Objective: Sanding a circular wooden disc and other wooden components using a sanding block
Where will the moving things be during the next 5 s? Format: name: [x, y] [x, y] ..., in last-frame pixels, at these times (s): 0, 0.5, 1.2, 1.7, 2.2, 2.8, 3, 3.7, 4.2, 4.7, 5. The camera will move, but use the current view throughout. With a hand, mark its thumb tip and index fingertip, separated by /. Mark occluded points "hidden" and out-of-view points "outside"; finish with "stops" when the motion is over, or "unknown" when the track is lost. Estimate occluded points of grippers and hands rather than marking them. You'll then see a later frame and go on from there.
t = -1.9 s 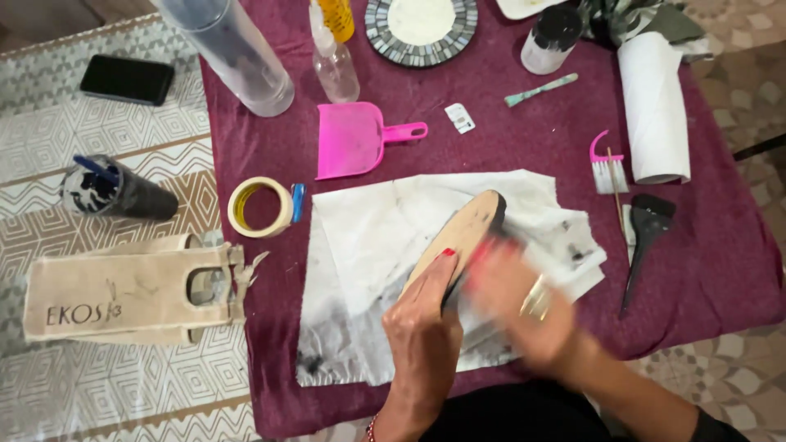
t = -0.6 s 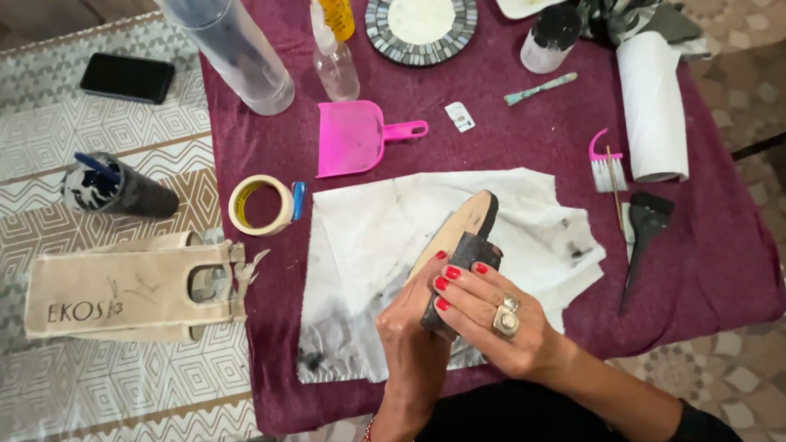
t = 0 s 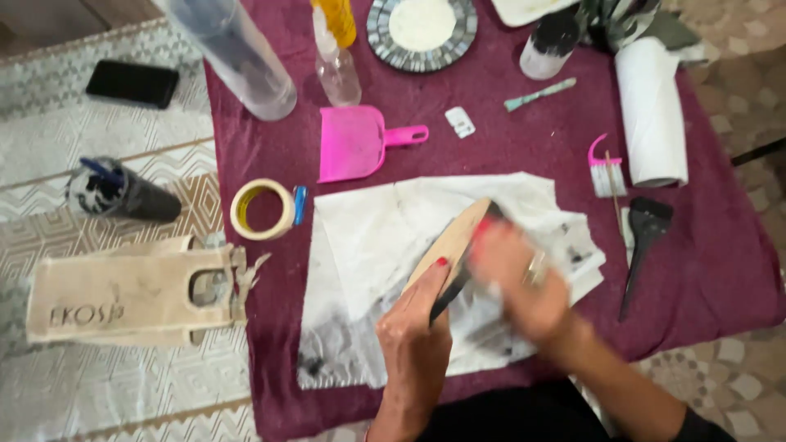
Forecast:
round wooden disc with black edge: [447, 259] [453, 249] [450, 250] [451, 241] [433, 232] [445, 256] [450, 255] [455, 248] stops
dark sanding block: [489, 231] [470, 261] [470, 265] [519, 190] [506, 191] [517, 194] [495, 204] [493, 226] [500, 229] [497, 214] [497, 217]
left hand: [428, 294]/[446, 268] [422, 305]/[447, 261] [433, 288]/[453, 270] [442, 276]/[417, 248] [403, 262]/[402, 235] [420, 288]/[413, 279] [428, 284]/[431, 269] [426, 281]/[444, 257] [428, 283]/[446, 262] [432, 276]/[444, 257] [442, 273]/[434, 244]
right hand: [486, 282]/[477, 256] [460, 313]/[443, 298] [453, 317]/[447, 308] [537, 190]/[516, 173] [503, 201]/[492, 176] [519, 203]/[515, 183] [511, 212]/[497, 201] [479, 271]/[463, 261] [481, 283]/[467, 269] [499, 255]/[479, 242] [490, 261]/[474, 254]

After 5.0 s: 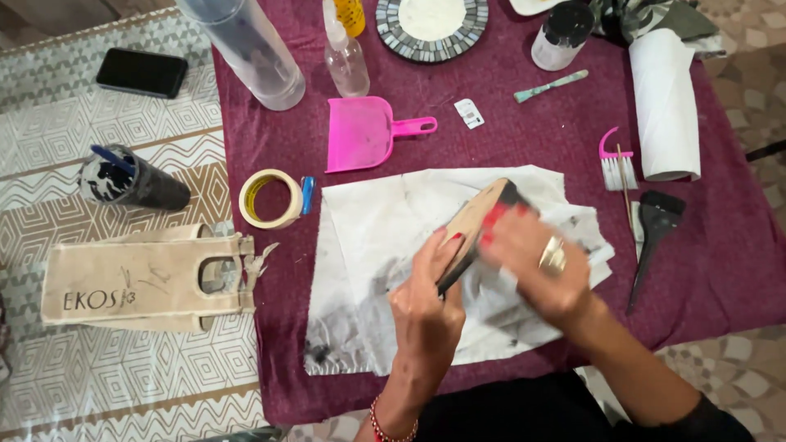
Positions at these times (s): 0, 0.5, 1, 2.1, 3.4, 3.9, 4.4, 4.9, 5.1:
round wooden disc with black edge: [467, 236] [470, 233] [467, 240] [471, 230] [466, 235] [476, 240] [451, 233] [443, 248] [454, 249]
dark sanding block: [508, 206] [502, 233] [510, 199] [484, 242] [506, 222] [531, 206] [546, 183] [549, 189] [511, 200]
left hand: [452, 262]/[444, 233] [441, 288]/[424, 227] [447, 273]/[424, 234] [445, 268]/[424, 228] [441, 293]/[415, 228] [454, 273]/[428, 229] [432, 265]/[413, 254] [432, 279]/[421, 262] [445, 276]/[435, 259]
right hand: [501, 250]/[485, 243] [491, 301]/[467, 280] [504, 252]/[512, 222] [463, 301]/[444, 286] [484, 288]/[476, 265] [566, 204]/[529, 194] [559, 190]/[571, 159] [569, 196]/[570, 175] [537, 208]/[517, 196]

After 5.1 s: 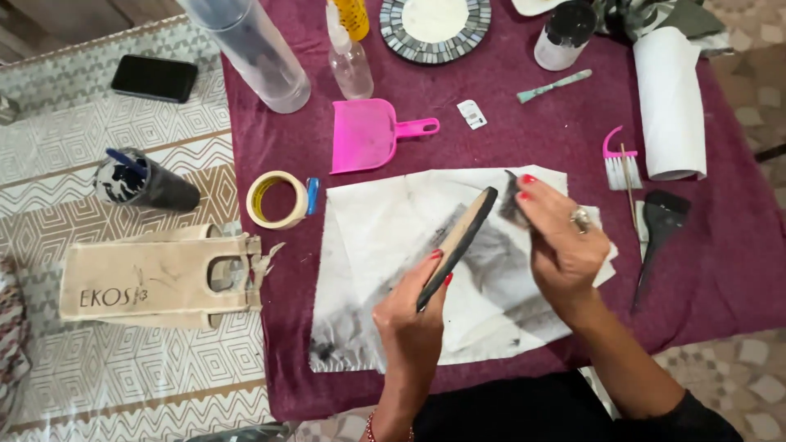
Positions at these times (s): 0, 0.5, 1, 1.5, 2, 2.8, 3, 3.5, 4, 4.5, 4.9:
round wooden disc with black edge: [457, 248] [468, 244] [464, 242] [472, 236] [474, 237] [472, 236] [469, 239] [471, 238] [476, 241] [472, 243] [467, 247]
dark sanding block: [513, 200] [504, 213] [502, 210] [507, 223] [515, 207] [498, 239] [517, 207] [502, 240] [518, 213] [510, 218] [509, 213]
left hand: [448, 274]/[438, 257] [447, 268]/[449, 254] [447, 271]/[455, 250] [444, 273]/[454, 245] [449, 268]/[459, 249] [442, 293]/[461, 246] [458, 268]/[466, 248] [448, 297]/[467, 246] [453, 271]/[465, 252] [446, 273]/[459, 257] [446, 277]/[459, 262]
right hand: [540, 208]/[520, 196] [516, 270]/[512, 248] [503, 260]/[482, 245] [491, 268]/[483, 257] [524, 250]/[499, 231] [488, 282]/[473, 275] [533, 236]/[507, 223] [491, 292]/[477, 279] [524, 240]/[522, 234] [504, 265]/[490, 250] [520, 261]/[496, 241]

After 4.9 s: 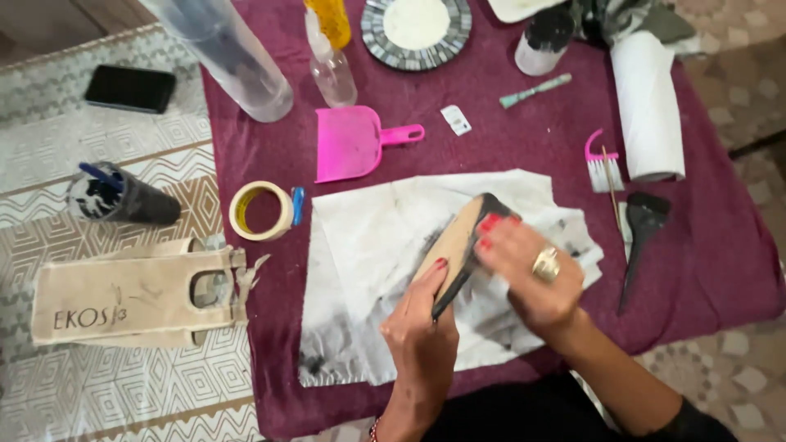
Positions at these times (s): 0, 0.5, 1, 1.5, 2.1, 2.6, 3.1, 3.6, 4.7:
round wooden disc with black edge: [452, 255] [452, 259] [454, 255] [451, 246] [449, 252] [457, 245] [454, 240] [457, 238] [458, 247]
dark sanding block: [491, 221] [492, 222] [516, 196] [506, 196] [481, 235] [498, 204] [489, 224] [485, 234] [494, 213]
left hand: [432, 287]/[444, 271] [430, 289]/[441, 274] [434, 281]/[433, 263] [447, 289]/[425, 255] [440, 282]/[441, 262] [449, 275]/[451, 248] [442, 287]/[453, 245] [445, 285]/[452, 243] [433, 283]/[443, 256]
right hand: [505, 269]/[480, 249] [509, 261]/[485, 240] [538, 202]/[533, 180] [510, 200]/[504, 198] [484, 279]/[464, 269] [525, 225]/[494, 214] [493, 270]/[472, 258] [479, 282]/[463, 272] [513, 244]/[487, 234]

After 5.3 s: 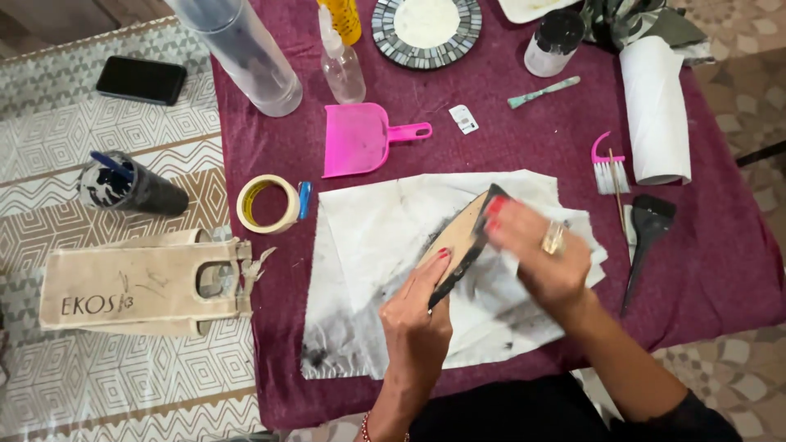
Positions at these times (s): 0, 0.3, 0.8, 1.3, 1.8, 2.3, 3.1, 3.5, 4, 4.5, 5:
round wooden disc with black edge: [458, 246] [443, 246] [415, 250] [402, 265] [394, 266] [402, 267] [405, 270] [402, 270] [400, 272] [401, 269] [403, 267]
dark sanding block: [494, 209] [521, 193] [530, 191] [510, 216] [502, 222] [417, 224] [435, 232] [390, 221] [362, 232] [340, 238] [329, 283]
left hand: [432, 280]/[445, 258] [425, 278]/[424, 258] [431, 289]/[439, 282] [381, 309]/[334, 284] [371, 350]/[326, 301] [376, 307]/[336, 290] [376, 310]/[340, 285] [377, 306]/[338, 281] [377, 309]/[339, 285] [375, 309]/[336, 283] [375, 309]/[324, 287]
right hand: [517, 240]/[489, 230] [538, 201]/[523, 176] [537, 195]/[552, 162] [522, 225]/[517, 200] [501, 227]/[516, 239] [435, 222]/[425, 221] [450, 247]/[438, 233] [404, 232]/[393, 217] [367, 273]/[351, 258] [351, 272]/[333, 265] [348, 288]/[332, 285]

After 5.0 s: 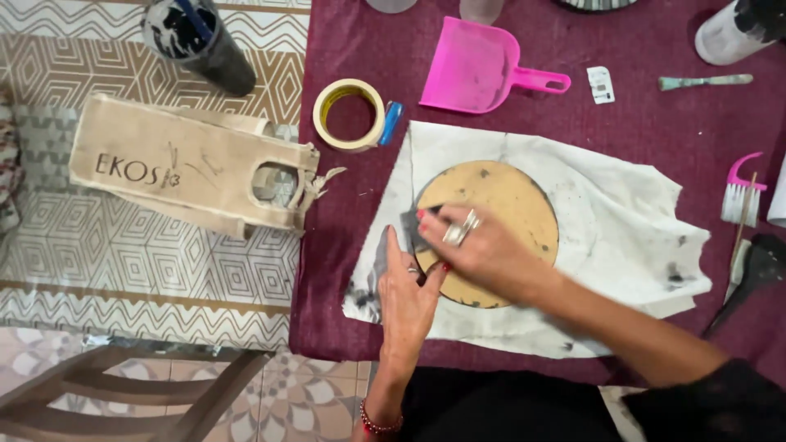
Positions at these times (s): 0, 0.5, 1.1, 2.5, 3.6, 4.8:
dark sanding block: [418, 230] [484, 162] [484, 250] [543, 239] [565, 231] [457, 222]
left hand: [444, 269]/[390, 229] [423, 227]/[419, 208] [430, 224]/[419, 198] [436, 222]/[424, 198] [435, 222]/[424, 194] [431, 218]/[424, 191]
right hand: [435, 241]/[422, 233] [525, 169]/[490, 157] [494, 280]/[477, 262] [544, 255]/[535, 240] [570, 257]/[560, 237] [459, 240]/[444, 230]

